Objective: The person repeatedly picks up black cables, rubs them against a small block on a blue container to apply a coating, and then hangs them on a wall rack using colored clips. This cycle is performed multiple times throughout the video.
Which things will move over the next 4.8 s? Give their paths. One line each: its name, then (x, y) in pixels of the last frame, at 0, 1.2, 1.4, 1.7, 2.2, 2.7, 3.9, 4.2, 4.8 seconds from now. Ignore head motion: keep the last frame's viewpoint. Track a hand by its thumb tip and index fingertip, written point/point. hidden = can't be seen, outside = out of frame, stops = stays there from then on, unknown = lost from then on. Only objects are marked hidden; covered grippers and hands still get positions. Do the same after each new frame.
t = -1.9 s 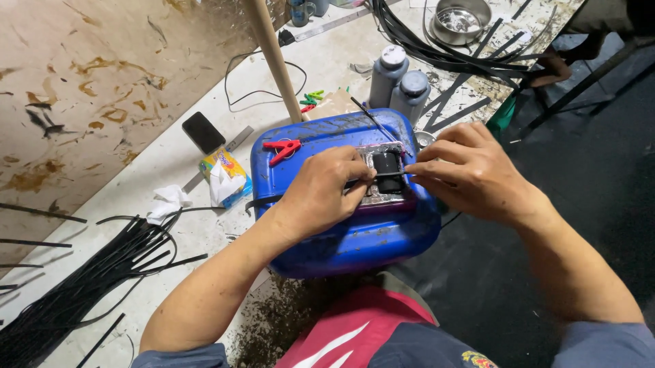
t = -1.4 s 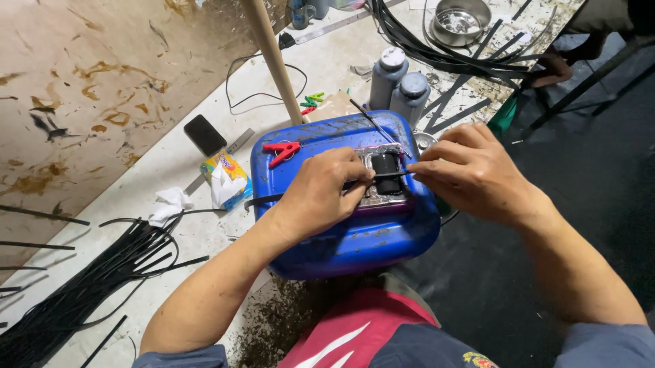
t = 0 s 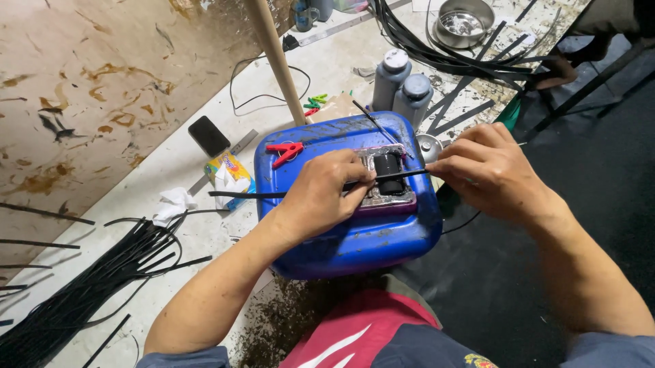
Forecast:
long black strip: (411, 173) (387, 178) (409, 175) (387, 178) (384, 178) (386, 178) (385, 176) (385, 177) (392, 177)
right hand: (435, 172)/(430, 170) (408, 179)/(399, 174) (434, 172)/(425, 172) (408, 179)/(399, 175) (405, 173)/(400, 179) (402, 174)/(404, 178) (398, 171)/(398, 174) (399, 174)/(400, 173) (412, 178)/(410, 178)

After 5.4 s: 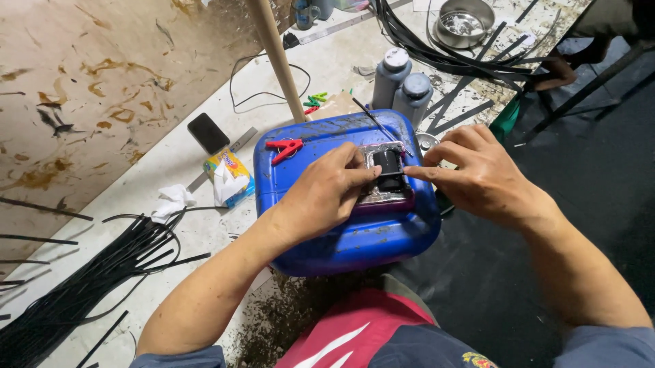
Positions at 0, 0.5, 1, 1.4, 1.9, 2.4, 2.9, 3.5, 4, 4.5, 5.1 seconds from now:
long black strip: (394, 174) (406, 172) (419, 171) (441, 171) (466, 211) (507, 355) outside outside outside outside outside
left hand: (362, 182)/(375, 185) (378, 175)/(389, 161) (388, 174)/(403, 157) (399, 175)/(420, 146) (452, 237)/(440, 246) (499, 359)/outside outside outside unknown
right hand: (427, 168)/(415, 172) (446, 168)/(420, 168) (466, 166)/(436, 167) (478, 171)/(455, 168) (497, 207)/(480, 210) (532, 344)/(518, 358) outside outside outside outside outside

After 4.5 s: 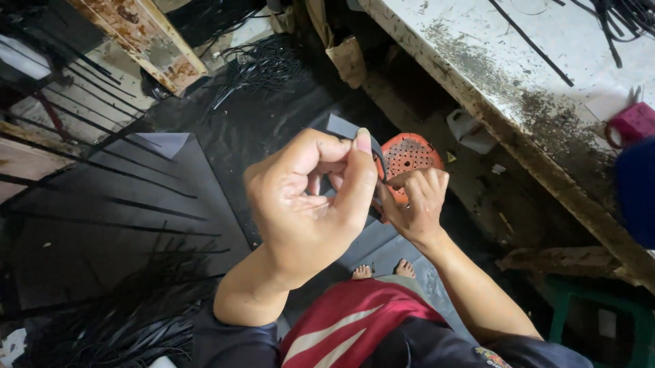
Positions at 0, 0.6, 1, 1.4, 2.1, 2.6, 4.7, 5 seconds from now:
long black strip: (382, 164) (348, 158) (355, 116) (362, 97) (405, 81) outside hidden hidden
left hand: (364, 138)/(349, 179) (294, 119)/(286, 168) (173, 150)/(170, 187) (183, 164)/(193, 192) (228, 160)/(232, 181) (361, 122)/(358, 145) outside unknown
right hand: (383, 180)/(393, 187) (358, 172)/(369, 178) (360, 149)/(373, 158) (361, 132)/(374, 146) (393, 108)/(408, 123) outside/(540, 19) unknown

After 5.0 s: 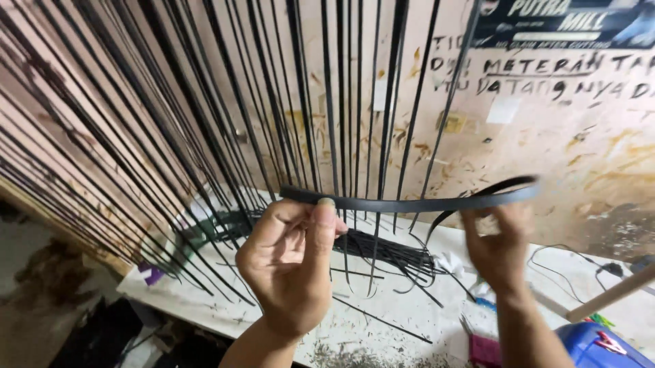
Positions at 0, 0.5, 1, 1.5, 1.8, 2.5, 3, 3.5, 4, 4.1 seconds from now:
long black strip: (517, 192) (409, 222) (445, 186) (459, 161) (458, 151) (442, 133) (442, 132) (442, 130) (432, 141) (433, 151)
left hand: (333, 219)/(337, 226) (441, 64)/(434, 78) (481, 24)/(478, 37) (502, 8)/(498, 10) outside/(507, 1) outside outside outside outside outside
right hand: (463, 206)/(468, 217) (405, 234)/(418, 240) (545, 49)/(574, 23) outside outside outside outside outside outside outside

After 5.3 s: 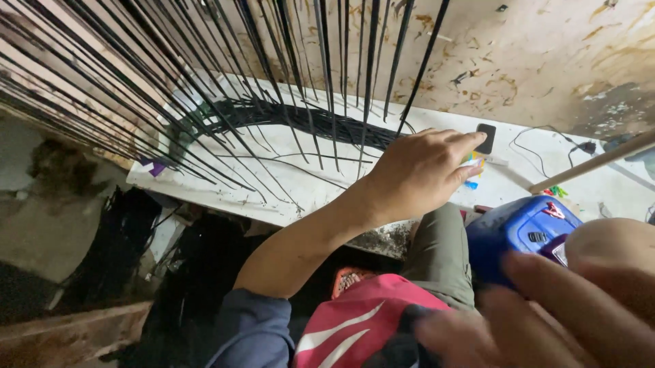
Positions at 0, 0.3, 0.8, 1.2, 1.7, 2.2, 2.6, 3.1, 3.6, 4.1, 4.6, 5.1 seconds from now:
long black strip: (287, 164) (287, 164) (287, 164) (287, 164) (287, 164) (287, 164) (305, 171) (318, 174) (395, 206) (438, 218) (466, 232) (488, 237)
left hand: (478, 164)/(485, 136) (457, 187)/(464, 155) (393, 196)/(401, 189) (395, 222)/(393, 221) (403, 251)/(405, 249) (404, 248)/(403, 244) (401, 226)/(400, 222) (411, 208)/(411, 205) (452, 213)/(456, 210) (505, 232)/(511, 229) (542, 242)/(549, 241) (545, 239)/(546, 241)

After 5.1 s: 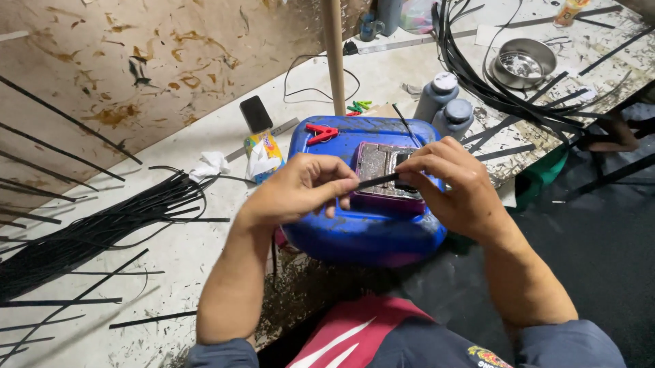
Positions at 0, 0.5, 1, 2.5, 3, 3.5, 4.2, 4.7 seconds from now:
long black strip: (274, 261) (375, 171) (376, 167) (409, 168) (395, 169) (401, 169) stops
left hand: (353, 184)/(358, 187) (356, 172)/(360, 170) (349, 172)/(354, 167) (385, 171)/(387, 167) stops
right hand: (402, 168)/(400, 169) (414, 166)/(408, 167) (405, 165)/(401, 159) (441, 172)/(435, 172) (418, 170)/(409, 172) (425, 170)/(417, 172) (418, 167)/(410, 172) (425, 170)/(420, 174)

